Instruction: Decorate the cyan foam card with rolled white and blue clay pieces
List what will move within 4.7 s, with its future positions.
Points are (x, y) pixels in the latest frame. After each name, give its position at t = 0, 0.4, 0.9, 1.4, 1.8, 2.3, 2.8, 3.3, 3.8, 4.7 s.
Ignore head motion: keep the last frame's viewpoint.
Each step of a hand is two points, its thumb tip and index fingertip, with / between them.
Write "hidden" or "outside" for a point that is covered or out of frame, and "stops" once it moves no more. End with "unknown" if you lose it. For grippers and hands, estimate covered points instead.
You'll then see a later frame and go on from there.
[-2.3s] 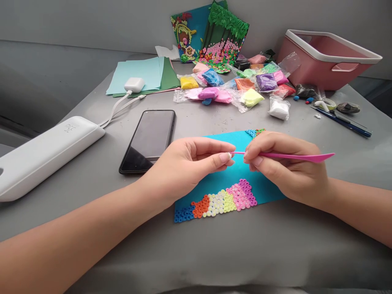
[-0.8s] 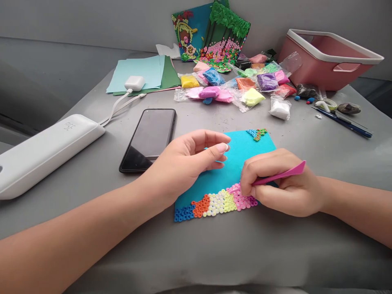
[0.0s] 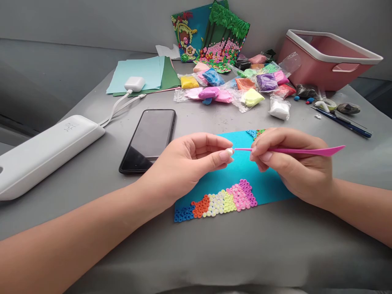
pink sculpting tool: (289, 151) (288, 152) (289, 151) (295, 146) (279, 174) (275, 174) stops
small white clay piece: (232, 151) (232, 152) (234, 153) (232, 148) (227, 143) (228, 144) stops
left hand: (239, 161)/(232, 151) (240, 160)/(235, 149) (244, 161)/(238, 151) (239, 153)/(232, 138) (233, 146)/(229, 138) (234, 146)/(232, 139) (239, 144)/(233, 140) (240, 142)/(232, 141) (236, 148)/(231, 141) (239, 151)/(230, 143)
right hand: (262, 154)/(258, 162) (259, 154)/(254, 164) (261, 153)/(255, 161) (266, 146)/(260, 153) (254, 184)/(249, 202) (257, 186)/(249, 202) (254, 184)/(247, 199) (256, 184)/(250, 201) stops

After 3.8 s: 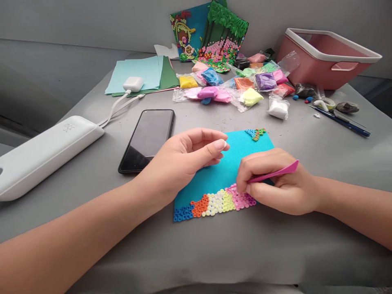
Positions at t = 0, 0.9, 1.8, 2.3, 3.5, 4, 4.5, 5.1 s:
pink sculpting tool: (271, 175) (271, 175) (294, 113) (317, 117) (346, 132) stops
cyan foam card with clay decorations: (230, 173) (230, 173) (230, 173) (230, 173) (230, 173) (232, 170) (233, 166) (235, 162)
left hand: (233, 149)/(229, 142) (236, 152)/(228, 143) (235, 128)/(234, 137) (247, 145)/(233, 133) (215, 148)/(210, 132) (209, 160)/(198, 142) unknown
right hand: (252, 185)/(246, 201) (252, 185)/(246, 202) (270, 120)/(269, 128) (297, 123)/(333, 130) (267, 138)/(256, 140) (262, 133)/(254, 142) (286, 117)/(282, 111) (261, 134)/(262, 138)

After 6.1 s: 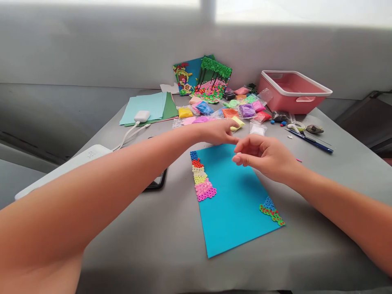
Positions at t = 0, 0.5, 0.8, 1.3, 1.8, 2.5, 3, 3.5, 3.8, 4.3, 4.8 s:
small white clay piece: hidden (246, 149) (242, 151) (233, 157) (225, 179) hidden hidden hidden hidden hidden hidden
left hand: (239, 141)/(241, 129) (204, 162)/(213, 165) (199, 169)/(203, 173) (201, 203)/(212, 192) (213, 177)/(212, 170) (218, 189)/(217, 166) (221, 198)/(217, 169) (221, 194)/(219, 167) (220, 198)/(218, 163) (218, 186)/(216, 160) (217, 182)/(216, 160)
right hand: (232, 154)/(236, 156) (239, 143)/(240, 152) (237, 148)/(236, 153) (228, 159)/(230, 157) (220, 181)/(223, 183) (216, 188)/(210, 186) (215, 192)/(210, 191) (215, 191)/(208, 192) (215, 193)/(208, 191) (216, 187)/(211, 187) (215, 186)/(210, 187)

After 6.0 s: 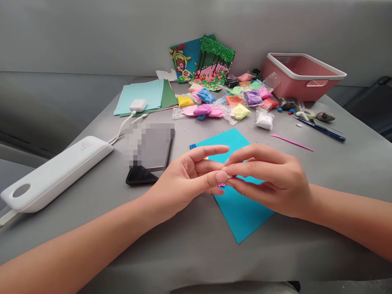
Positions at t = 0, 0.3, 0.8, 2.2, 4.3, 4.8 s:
pink sculpting tool: (292, 142) (292, 142) (292, 142) (292, 142) (339, 32) (316, 66)
small white clay piece: hidden hidden hidden (226, 179) (213, 170) (215, 169)
left hand: (233, 176)/(229, 152) (236, 181)/(227, 156) (235, 177)/(224, 155) (220, 160)/(214, 152) (224, 178)/(218, 167) (223, 171)/(220, 165)
right hand: (230, 179)/(226, 179) (229, 181)/(226, 181) (228, 182)/(225, 181) (229, 183)/(224, 182) (321, 54)/(328, 46) (323, 59)/(325, 73)

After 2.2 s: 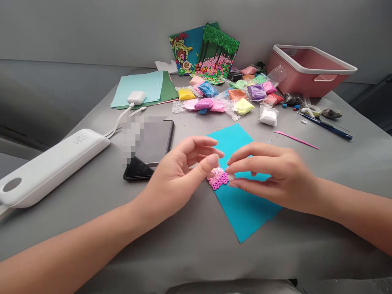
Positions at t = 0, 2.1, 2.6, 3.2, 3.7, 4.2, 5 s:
pink sculpting tool: (296, 140) (359, 20) (327, 60) (342, 25) (261, 136) (251, 148) (254, 113)
small white clay piece: (231, 176) (217, 167) (218, 166) (215, 167) (209, 163) stops
left hand: (225, 157)/(218, 148) (230, 176)/(222, 164) (228, 169)/(223, 162) (223, 170)/(218, 151) (218, 170)/(206, 135) (217, 174)/(207, 139) (218, 167)/(211, 144)
right hand: (234, 182)/(228, 180) (338, 42)/(346, 33) (335, 50)/(336, 65) (353, 18)/(354, 26) (264, 131)/(274, 128) (254, 145)/(258, 142) (261, 113)/(262, 109)

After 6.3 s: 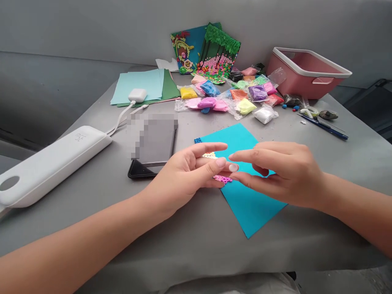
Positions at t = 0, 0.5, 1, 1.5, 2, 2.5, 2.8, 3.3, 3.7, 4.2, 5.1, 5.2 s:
small white clay piece: (233, 167) (233, 168) (233, 177) (233, 183) (233, 189) (235, 191) (236, 191) (233, 188) (233, 188) (234, 190) (237, 192) (237, 191)
left hand: (233, 155)/(229, 147) (242, 172)/(229, 150) (241, 168)/(227, 145) (243, 167)/(228, 147) (224, 146)/(219, 142) (224, 149)/(220, 143) (225, 150)/(221, 145) (231, 167)/(224, 158) (225, 152)/(229, 155) (224, 158)/(226, 155) (223, 163)/(227, 158) (224, 165)/(228, 158)
right hand: (235, 171)/(234, 167) (238, 174)/(232, 172) (240, 171)/(234, 174) (239, 172)/(236, 174) (239, 193)/(231, 193) (241, 194)/(232, 196) (241, 194)/(235, 198) (251, 188)/(235, 185) (242, 190)/(237, 186) (239, 191)/(239, 193) (252, 214)/(239, 191) (249, 206)/(240, 189)

